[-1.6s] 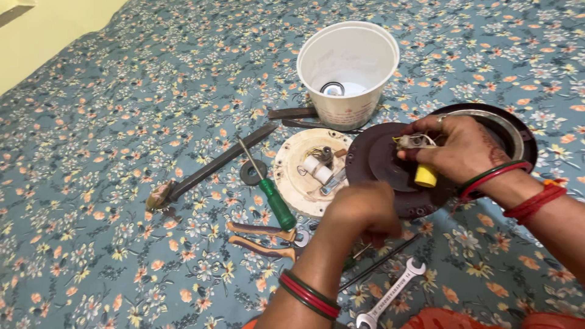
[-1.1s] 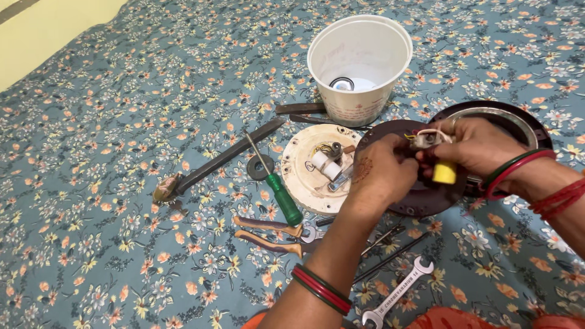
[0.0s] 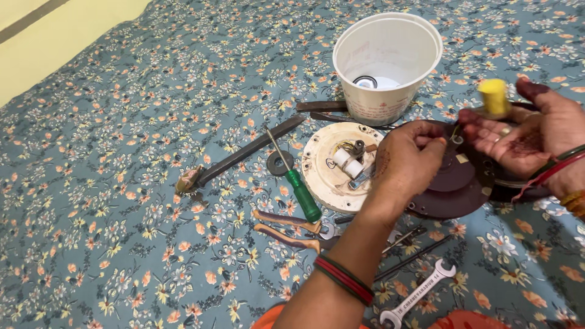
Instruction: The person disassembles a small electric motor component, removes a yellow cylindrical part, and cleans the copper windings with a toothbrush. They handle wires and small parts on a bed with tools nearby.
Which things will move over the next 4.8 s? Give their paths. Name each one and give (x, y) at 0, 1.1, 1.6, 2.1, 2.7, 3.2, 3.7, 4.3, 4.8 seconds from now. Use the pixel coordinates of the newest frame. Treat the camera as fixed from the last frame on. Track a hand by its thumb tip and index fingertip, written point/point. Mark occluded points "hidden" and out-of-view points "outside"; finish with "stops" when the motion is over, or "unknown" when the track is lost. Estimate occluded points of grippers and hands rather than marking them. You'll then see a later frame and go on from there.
yellow cylindrical capacitor with wires: (494, 98) (448, 112) (449, 113) (449, 113) (453, 113) (438, 111) (395, 124) (395, 127) (402, 123)
left hand: (442, 141)/(440, 137) (444, 150)/(438, 149) (447, 153)/(440, 150) (448, 154)/(442, 154) (443, 155)/(438, 156) (444, 155)/(436, 154) (440, 162)/(426, 125) (421, 145)/(415, 130) (424, 149)/(410, 134)
right hand: (521, 85)/(490, 98) (469, 143)/(447, 127) (467, 149)/(444, 132) (460, 155)/(453, 142) (458, 159)/(444, 138) (451, 156)/(442, 143) (452, 165)/(446, 154) (452, 152)/(448, 137) (441, 164)/(455, 153)

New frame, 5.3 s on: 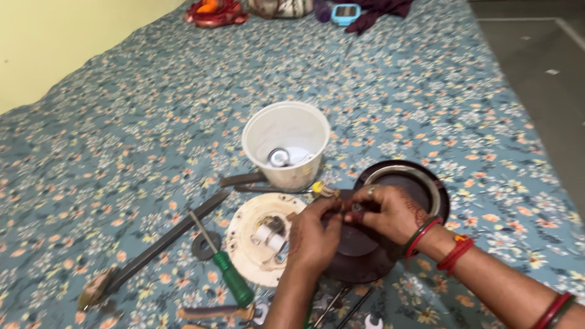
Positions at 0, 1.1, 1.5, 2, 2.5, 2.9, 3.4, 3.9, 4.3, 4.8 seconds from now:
dark brown motor cover with copper windings: (355, 236) (348, 223) (351, 225) (362, 231) (359, 234) (361, 237) (358, 233) (343, 225) (355, 232) (350, 234)
yellow cylindrical capacitor with wires: (318, 187) (307, 177) (302, 185) (302, 206) (307, 206) (314, 183) (303, 192) (306, 204) (339, 215) (342, 225)
left hand: (338, 216)/(338, 204) (307, 199)/(292, 182) (310, 213)/(290, 174) (317, 215)/(294, 195) (313, 219)/(303, 190) (324, 202)/(312, 190) (318, 204)/(298, 181) (318, 203)/(306, 185) (330, 219)/(336, 194) (337, 222)/(347, 223)
right hand: (356, 219)/(347, 207) (348, 208)/(351, 198) (351, 218)/(348, 206) (358, 229)/(355, 218) (359, 238)/(356, 227) (362, 244)/(359, 227) (356, 226)/(357, 214) (345, 217)/(348, 203) (353, 220)/(348, 207) (362, 199)/(356, 203)

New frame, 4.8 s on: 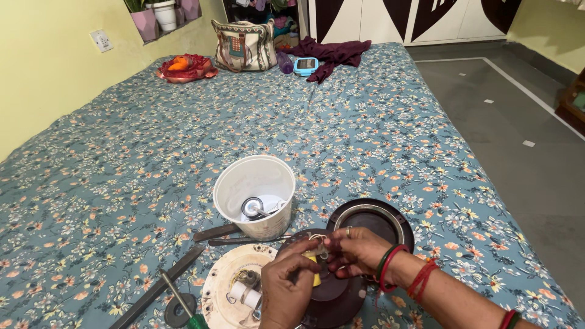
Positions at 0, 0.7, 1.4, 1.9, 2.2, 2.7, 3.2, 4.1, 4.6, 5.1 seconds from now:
dark brown motor cover with copper windings: (323, 278) (327, 281) (325, 284) (331, 295) (331, 295) (332, 298) (330, 299) (319, 282) (319, 260) (330, 272)
yellow cylindrical capacitor with wires: (313, 271) (313, 272) (347, 271) (358, 291) (367, 301) (365, 306) (362, 300) (331, 286) (318, 268) (312, 278)
left hand: (307, 269)/(316, 268) (311, 270)/(308, 248) (332, 281)/(329, 282) (335, 310)/(316, 318) (333, 323)/(316, 320) (337, 312)/(322, 302) (331, 311)/(314, 314) (312, 259)/(302, 261) (324, 274)/(304, 254) (312, 265)/(312, 264)
right hand: (330, 242)/(326, 246) (335, 257)/(324, 245) (332, 241)/(333, 250) (338, 259)/(337, 267) (342, 269)/(337, 279) (348, 278)/(340, 285) (351, 280)/(340, 280) (325, 251)/(316, 242) (323, 241)/(319, 231) (340, 233)/(329, 230)

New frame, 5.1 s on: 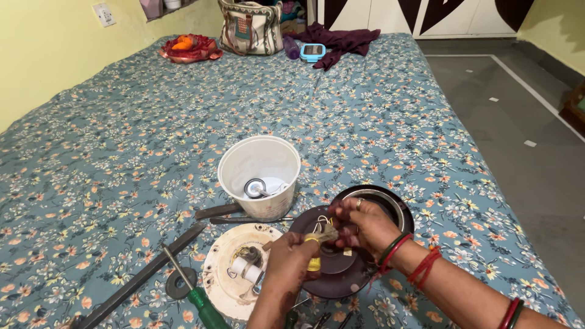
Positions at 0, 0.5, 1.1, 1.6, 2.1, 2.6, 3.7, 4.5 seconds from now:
yellow cylindrical capacitor with wires: (314, 257) (291, 232) (298, 236) (307, 238) (318, 247) (319, 248) (333, 244) (297, 236)
left hand: (315, 244)/(314, 243) (296, 233)/(297, 219) (295, 227)/(294, 231) (301, 223)/(309, 225) (316, 247)/(310, 227) (320, 250)/(313, 226) (317, 234)/(318, 241) (282, 227)/(300, 232)
right hand: (343, 214)/(332, 211) (335, 241)/(325, 225) (338, 226)/(330, 216) (335, 224)/(331, 219) (345, 229)/(330, 217) (341, 228)/(331, 219) (340, 225)/(330, 220) (332, 245)/(329, 237)

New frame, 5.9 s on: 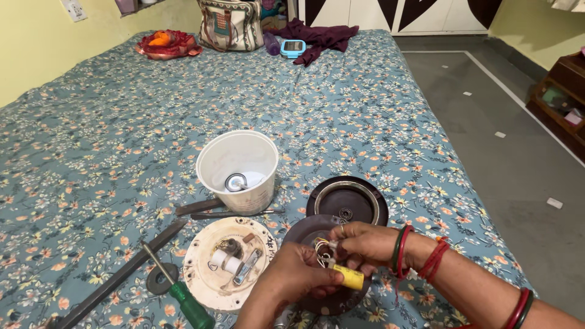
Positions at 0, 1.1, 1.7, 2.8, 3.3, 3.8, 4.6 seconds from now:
dark brown motor cover with copper windings: (326, 264) (325, 264) (318, 265) (318, 265) (318, 265) (318, 265) (317, 251)
yellow cylindrical capacitor with wires: (348, 277) (347, 268) (335, 280) (335, 280) (335, 280) (335, 280) hidden
purple toothbrush: hidden hidden hidden hidden (281, 215) (287, 205) (272, 211)
left hand: (340, 275)/(320, 275) (318, 274)/(305, 275) (305, 253)/(292, 251) (381, 218)/(381, 216) (274, 207)/(237, 198) (278, 210)/(277, 220) (274, 221)/(269, 225)
right hand: (333, 251)/(330, 251) (331, 246)/(328, 247) (392, 169)/(383, 168) (498, 137)/(489, 123) (320, 221)/(317, 231) (316, 227)/(313, 205) (303, 241)/(304, 238)

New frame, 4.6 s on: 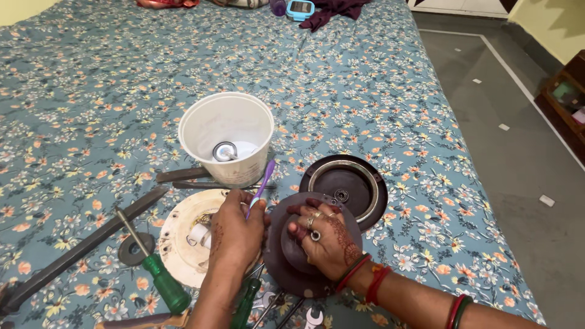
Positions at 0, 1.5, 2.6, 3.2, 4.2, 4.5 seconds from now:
dark brown motor cover with copper windings: (309, 244) (313, 207) (301, 194) (300, 193) (299, 196) (303, 197)
purple toothbrush: (260, 190) (290, 192) (297, 203) (301, 194) (263, 194) (274, 199)
left hand: (262, 203)/(255, 206) (290, 208)/(286, 184) (292, 215)/(297, 192) (288, 206)/(294, 190) (260, 204)/(259, 188) (271, 208)/(269, 186)
right hand: (292, 228)/(295, 224) (314, 181)/(349, 159) (315, 210)/(312, 161) (306, 212)/(311, 162) (311, 209)/(304, 165) (306, 193)/(317, 164)

